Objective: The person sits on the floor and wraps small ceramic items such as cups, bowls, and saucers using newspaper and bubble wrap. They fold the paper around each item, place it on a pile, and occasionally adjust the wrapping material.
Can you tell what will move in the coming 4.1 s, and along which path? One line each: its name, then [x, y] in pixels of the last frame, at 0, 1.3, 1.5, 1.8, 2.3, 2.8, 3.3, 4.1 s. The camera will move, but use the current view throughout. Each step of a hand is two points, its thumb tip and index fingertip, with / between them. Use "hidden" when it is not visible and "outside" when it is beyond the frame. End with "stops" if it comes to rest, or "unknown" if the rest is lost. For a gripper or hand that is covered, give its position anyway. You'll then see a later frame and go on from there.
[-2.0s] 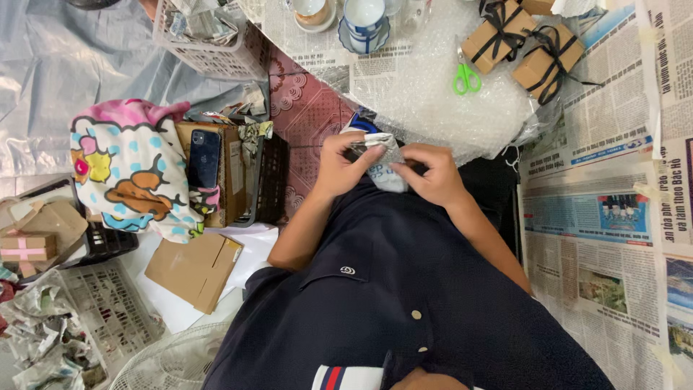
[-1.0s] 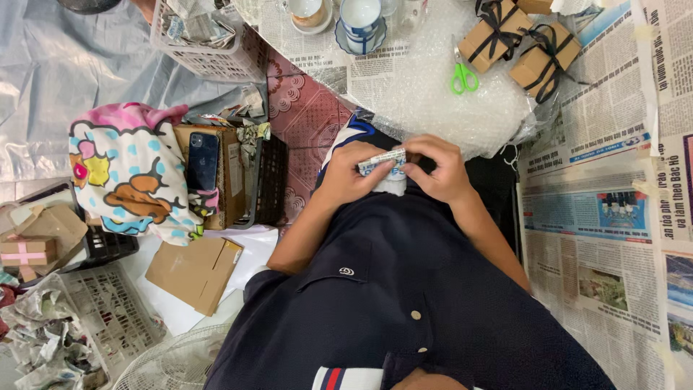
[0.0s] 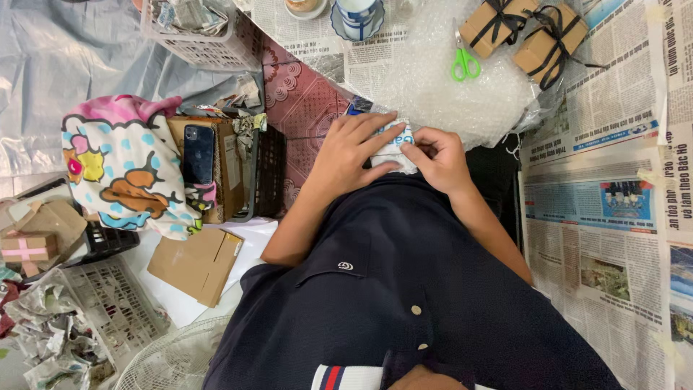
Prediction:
small newspaper piece with blue lettering: [393, 149] [385, 140] [373, 119] [330, 89] hidden hidden hidden hidden
left hand: [393, 167]/[403, 125] [378, 137]/[384, 124] [363, 118]/[366, 105] [312, 84]/[311, 70] [210, 10]/outside [304, 13]/outside [392, 15]/outside [391, 24]/outside
right hand: [404, 147]/[407, 150] [401, 140]/[400, 126] [389, 111]/[386, 102] [366, 93]/[360, 81] [368, 76]/[363, 68] outside outside outside

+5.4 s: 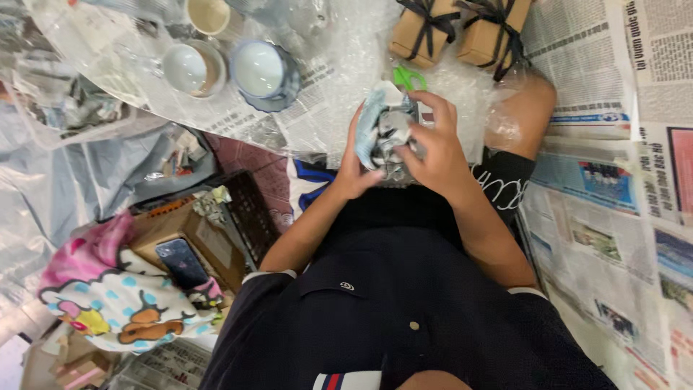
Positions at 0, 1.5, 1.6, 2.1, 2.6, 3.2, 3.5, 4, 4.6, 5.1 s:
newspaper sheet with blue headlines and black-and-white photos: [395, 132] [399, 189] [394, 187] [420, 112] [408, 177] [391, 144] [394, 132] [392, 144] [356, 126] [372, 134]
newspaper sheet with pale blue patch: [370, 121] [327, 175] stops
left hand: [379, 176]/[363, 117] [389, 220]/[364, 186] [363, 203]/[361, 176] [348, 175]/[327, 151] [393, 195]/[376, 165] [349, 174]/[344, 168] [364, 185]/[353, 165] [339, 175]/[346, 155] [342, 175]/[337, 162] [345, 172]/[341, 155]
right hand: [404, 153]/[404, 127] [423, 174]/[435, 130] [415, 170]/[425, 134] [475, 89]/[478, 74] [440, 131]/[435, 118] [438, 141]/[437, 96] [423, 130]/[419, 112] [443, 122]/[431, 122] [418, 125]/[415, 115] [418, 124]/[416, 106]

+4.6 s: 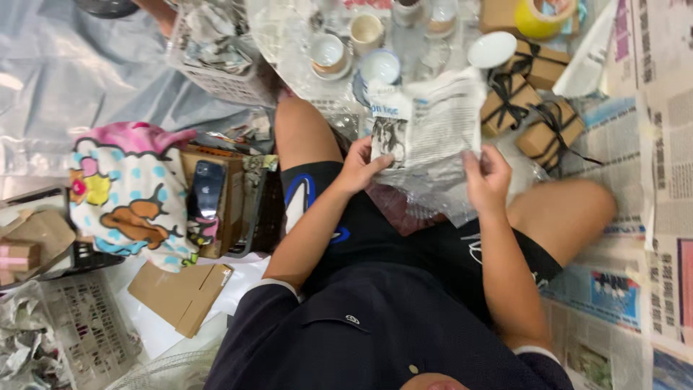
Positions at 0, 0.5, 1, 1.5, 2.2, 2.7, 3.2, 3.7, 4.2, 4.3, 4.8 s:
newspaper sheet with blue headlines and black-and-white photos: [427, 121] [436, 132] [429, 143] [440, 166] [424, 131] [423, 171] [423, 156] [423, 147] [421, 147] [422, 148] [424, 165]
left hand: [389, 160]/[391, 149] [393, 160]/[398, 147] [398, 155]/[395, 155] [401, 165]/[399, 167] [380, 144]/[381, 140] [365, 154]/[374, 159] [362, 135]/[371, 120] [384, 139]/[379, 120] [365, 130]/[373, 129] [366, 129]/[373, 131] [409, 179]/[412, 143]
right hand: [468, 155]/[468, 149] [470, 149]/[474, 139] [473, 153]/[471, 144] [522, 143]/[508, 135] [461, 153]/[462, 144] [472, 157]/[468, 163] [466, 152]/[470, 140] [457, 162]/[479, 130] [456, 163]/[470, 142] [453, 165]/[461, 148] [440, 194]/[439, 184]

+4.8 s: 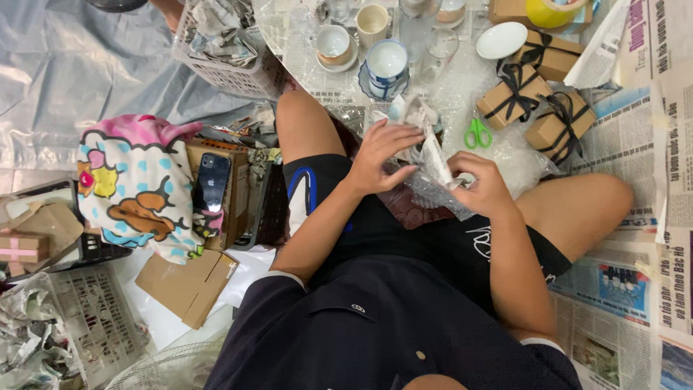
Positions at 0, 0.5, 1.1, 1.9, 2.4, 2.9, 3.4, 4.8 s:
newspaper sheet with blue headlines and black-and-white photos: [431, 155] [421, 199] [417, 176] [446, 174] [426, 167] [446, 133] [452, 149] [437, 157]
left hand: [416, 168]/[419, 132] [413, 169]/[412, 163] [419, 161]/[420, 153] [413, 164]/[415, 143] [411, 160]/[408, 156] [415, 141]/[418, 123] [410, 147]/[417, 138] [408, 146]/[408, 135]
right hand: [447, 184]/[446, 174] [446, 213]/[439, 195] [455, 151]/[449, 147] [490, 141]/[482, 137] [459, 163]/[464, 154] [458, 152]/[460, 137] [479, 147]/[479, 142] [473, 145]/[474, 141]

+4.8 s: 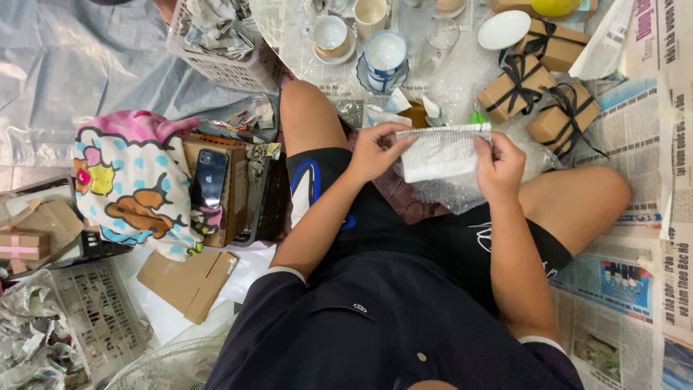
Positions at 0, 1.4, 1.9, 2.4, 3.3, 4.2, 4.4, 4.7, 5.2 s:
newspaper sheet with blue headlines and black-and-white photos: [442, 152] [429, 153] [434, 155] [436, 153] [429, 149] [430, 150] [428, 156] [434, 154] [433, 152]
left hand: [411, 141]/[412, 129] [395, 147]/[406, 149] [401, 158]/[414, 141] [413, 143]/[418, 133] [415, 150]/[420, 138] [416, 154]/[424, 136] [419, 151]/[426, 139] stops
right hand: [478, 139]/[479, 135] [450, 155]/[449, 139] [443, 152]/[443, 143] [451, 147]/[455, 145] [445, 154]/[446, 143] [442, 155]/[448, 141] [439, 156]/[440, 141] [451, 146]/[452, 137] [444, 155]/[444, 143]

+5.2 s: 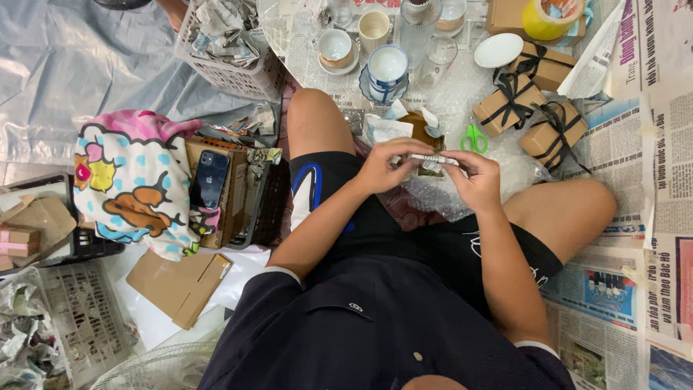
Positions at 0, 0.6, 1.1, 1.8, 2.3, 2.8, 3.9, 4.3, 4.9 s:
newspaper sheet with blue headlines and black-and-white photos: [433, 160] [429, 158] [397, 150] [236, 35] hidden hidden hidden hidden hidden
newspaper sheet with pale blue patch: [388, 124] [388, 124] [388, 124] [388, 124] [397, 140] [409, 145] [430, 156] [434, 152] [435, 140]
amber-brown ceramic dish: [419, 132] [419, 132] [419, 132] [419, 132] [419, 132] [430, 140] [495, 138] [505, 2] outside
left hand: [417, 163]/[428, 151] [415, 170]/[425, 149] [379, 142]/[386, 132] [248, 36]/[216, 17] [356, 104]/[348, 77] [401, 194]/[413, 138] [387, 137]/[384, 129] [403, 117]/[401, 109] [401, 108]/[400, 104]
right hand: [443, 165]/[443, 152] [443, 160]/[444, 148] [415, 155]/[412, 139] [401, 135]/[393, 115] [387, 173]/[388, 145] [426, 185]/[422, 166] [542, 145]/[534, 128] [526, 21]/[531, 3] outside

